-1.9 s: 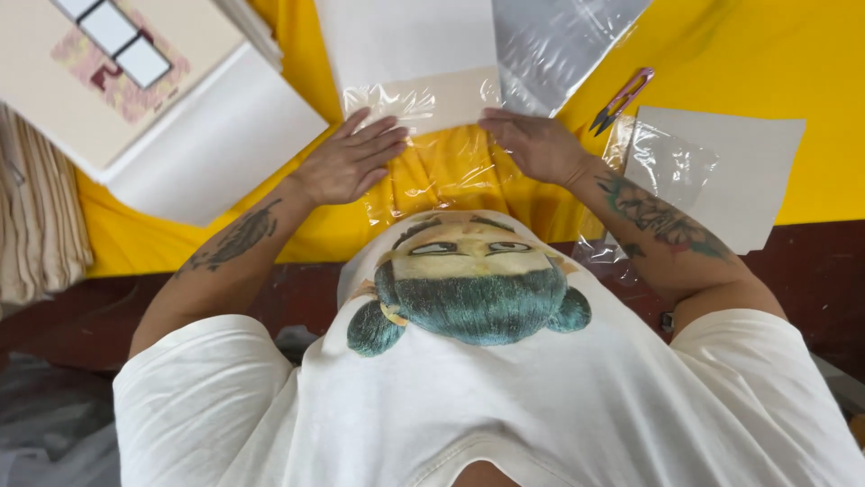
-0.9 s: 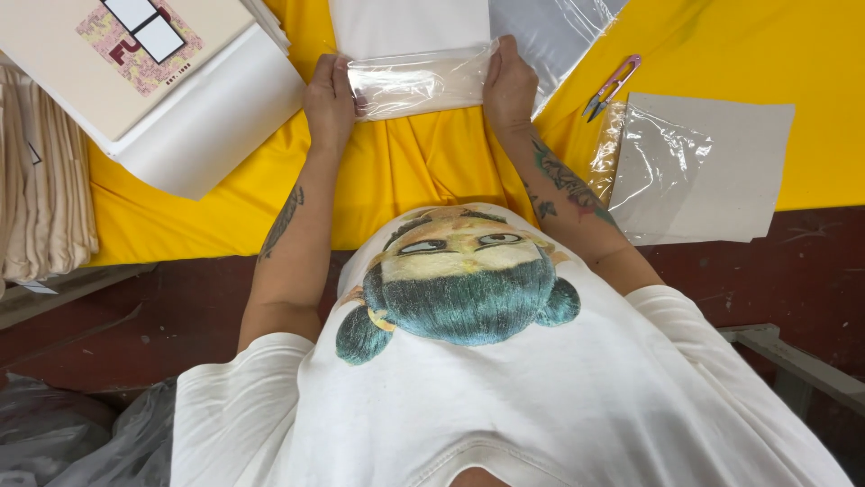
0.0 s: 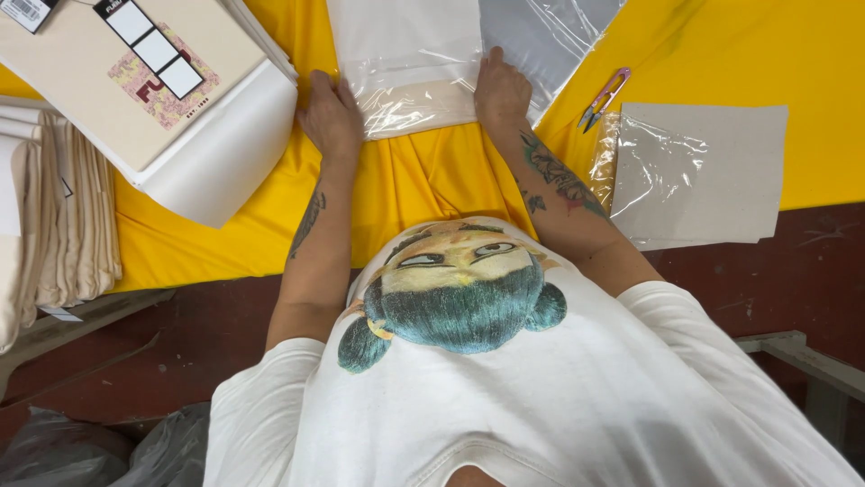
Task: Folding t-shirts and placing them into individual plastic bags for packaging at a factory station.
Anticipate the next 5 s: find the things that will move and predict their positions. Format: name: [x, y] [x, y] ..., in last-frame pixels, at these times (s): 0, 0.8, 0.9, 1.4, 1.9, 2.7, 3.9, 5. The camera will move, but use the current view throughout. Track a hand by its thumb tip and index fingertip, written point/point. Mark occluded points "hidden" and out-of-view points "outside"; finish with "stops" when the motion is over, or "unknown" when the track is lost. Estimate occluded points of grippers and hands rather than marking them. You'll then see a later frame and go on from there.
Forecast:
folded cream t-shirt in a clear bag: [407, 60] [403, 43] [405, 44] [411, 47] [379, 76] hidden hidden hidden
left hand: [340, 83]/[335, 86] [390, 83]/[377, 47] [392, 84]/[385, 49] [353, 101]/[353, 76] [360, 110]/[342, 71] outside [126, 195]/[78, 199] unknown
right hand: [485, 59]/[491, 63] [455, 63]/[450, 32] [412, 95]/[404, 50] [443, 128]/[414, 81] [428, 56]/[411, 66] [477, 224]/[464, 169] [466, 77]/[472, 74] [233, 127]/[229, 123]

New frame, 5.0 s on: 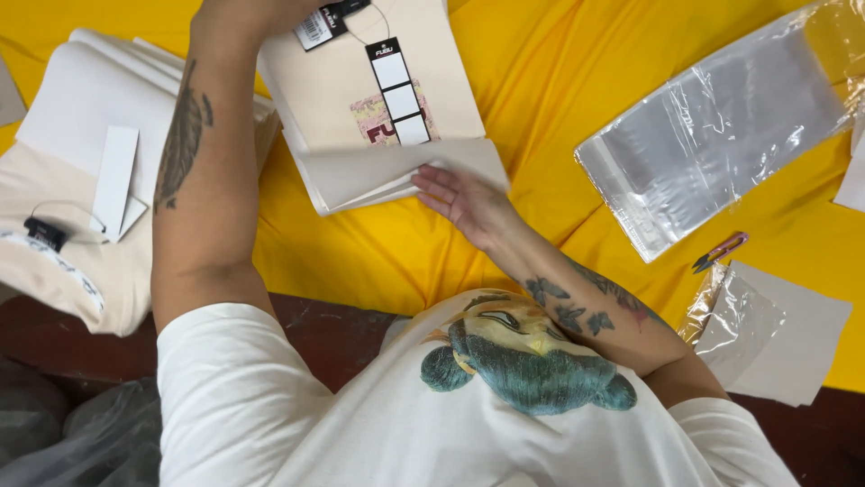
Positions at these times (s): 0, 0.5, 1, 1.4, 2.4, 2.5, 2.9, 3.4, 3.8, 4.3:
folded cream t-shirt with white paper and tags: [378, 101] [367, 87] [509, 178] [550, 205] [564, 209] [565, 205] [570, 220] [556, 217] stops
clear plastic bag: [716, 133] [716, 133] [716, 133] [716, 133] [716, 133] [716, 133] [716, 133] [705, 157] [706, 165] [720, 164]
right hand: [445, 165]/[436, 158] [415, 106]/[417, 99] [563, 152]/[584, 122] [576, 178]/[605, 148] [629, 218]/[634, 194] [626, 224]/[638, 191] [616, 245]/[611, 212] [649, 186]/[651, 187] [721, 170]/[710, 173] [726, 156]/[721, 160]

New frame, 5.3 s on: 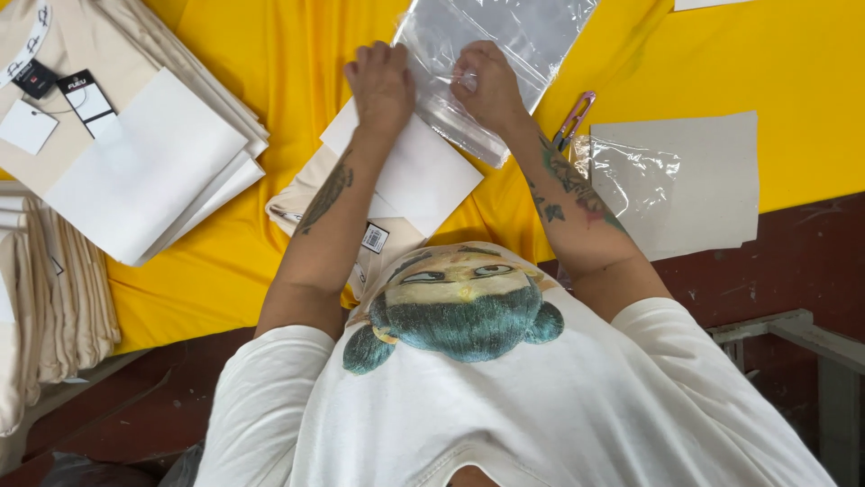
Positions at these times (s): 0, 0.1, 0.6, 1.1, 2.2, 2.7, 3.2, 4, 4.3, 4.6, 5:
folded cream t-shirt with white paper and tags: [378, 187] [378, 187] [387, 181] [402, 174] [412, 162] [431, 146] [440, 167] [436, 163] [434, 162] [430, 160] [422, 159]
clear plastic bag: [497, 57] [490, 57] [488, 56] [493, 48] [493, 50] [478, 63] [479, 57] [482, 52] [484, 47] [481, 44] [472, 42]
left hand: [407, 72]/[397, 57] [384, 77]/[360, 64] [375, 108]/[372, 98] [411, 97]/[422, 47] [390, 81]/[405, 63] [379, 74]/[375, 63] [381, 87]/[379, 89] [484, 147]/[489, 110] [483, 110]/[490, 90] [501, 125]/[491, 60] [478, 96]/[495, 64]
right hand: [457, 84]/[455, 75] [454, 78]/[456, 76] [436, 78]/[414, 58] [444, 103]/[407, 96] [489, 119]/[469, 100] [509, 125]/[502, 122] [538, 110]/[534, 119] [531, 105]/[530, 85] [512, 90]/[522, 82] [506, 88]/[501, 70] [479, 71]/[481, 44]

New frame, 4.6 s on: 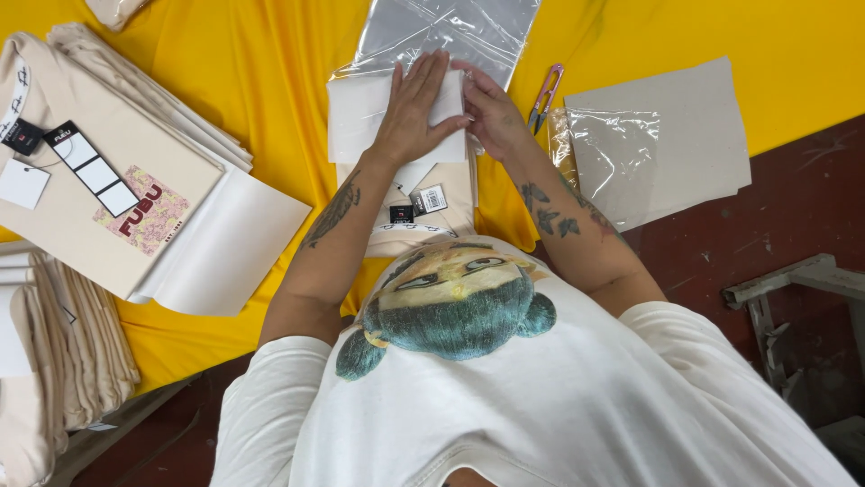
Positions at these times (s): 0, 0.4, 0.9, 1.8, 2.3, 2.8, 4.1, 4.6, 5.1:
folded cream t-shirt with white paper and tags: [404, 162] [395, 163] [393, 161] [392, 163] [390, 163] [388, 163] [385, 171] stops
clear plastic bag: [432, 43] [424, 42] [420, 44] [400, 79] [396, 80] [393, 78] [384, 119] stops
left hand: [466, 118]/[445, 56] [438, 93]/[448, 60] [437, 108]/[451, 81] [444, 129]/[462, 105] [429, 106]/[439, 74] [446, 118]/[457, 90] [335, 180]/[327, 173] [380, 205]/[382, 205] [371, 216]/[372, 222]
right hand: [464, 81]/[458, 65] [435, 69]/[434, 44] [446, 63]/[441, 48] [458, 95]/[447, 84] [457, 74]/[441, 75] [451, 83]/[437, 82] [435, 169]/[440, 128] [428, 117]/[428, 114] [427, 125]/[427, 121]

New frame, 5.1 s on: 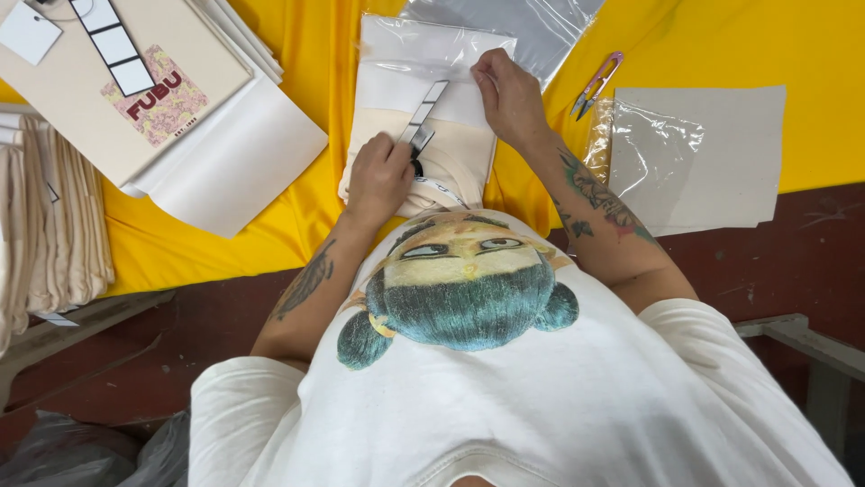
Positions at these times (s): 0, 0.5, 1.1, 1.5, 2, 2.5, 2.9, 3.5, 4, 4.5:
left hand: [397, 157]/[397, 163] [420, 137]/[404, 115] [427, 134]/[412, 107] [417, 109]/[426, 106] [396, 92]/[417, 99] [405, 104]/[410, 105] [405, 97]/[403, 97] [394, 103]/[395, 93] [412, 130]/[423, 118] [440, 140]/[439, 148]
right hand: [479, 72]/[480, 69] [467, 103]/[470, 92] [458, 121]/[459, 115] [456, 119]/[456, 113] [425, 97]/[426, 91] [431, 93]/[442, 79] [444, 92]/[444, 76] [451, 89]/[450, 71] [445, 85]/[446, 67] [442, 86]/[439, 69]

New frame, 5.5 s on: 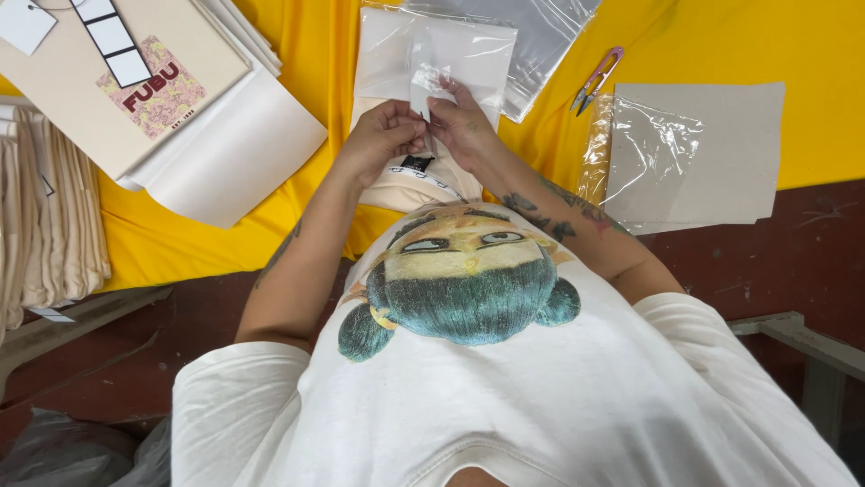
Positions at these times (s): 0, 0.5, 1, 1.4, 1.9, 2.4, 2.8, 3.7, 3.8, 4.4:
clear plastic bag: [435, 57] [435, 57] [435, 57] [435, 57] [435, 57] [434, 58] [434, 73] [425, 78] stops
left hand: [420, 128]/[419, 118] [423, 131]/[434, 114] [410, 118]/[424, 114] [417, 114]/[415, 90] [436, 117]/[426, 99] [405, 96]/[395, 90] [372, 112]/[373, 119] [340, 130]/[343, 121] [344, 137]/[339, 134] [350, 147]/[344, 132]
right hand: [427, 102]/[436, 83] [436, 101]/[444, 112] [437, 102]/[447, 73] [455, 95]/[448, 93] [440, 110]/[434, 85] [441, 95]/[447, 99] [445, 124]/[449, 127] [436, 122]/[446, 131] [433, 125]/[442, 129] [427, 120]/[431, 120]

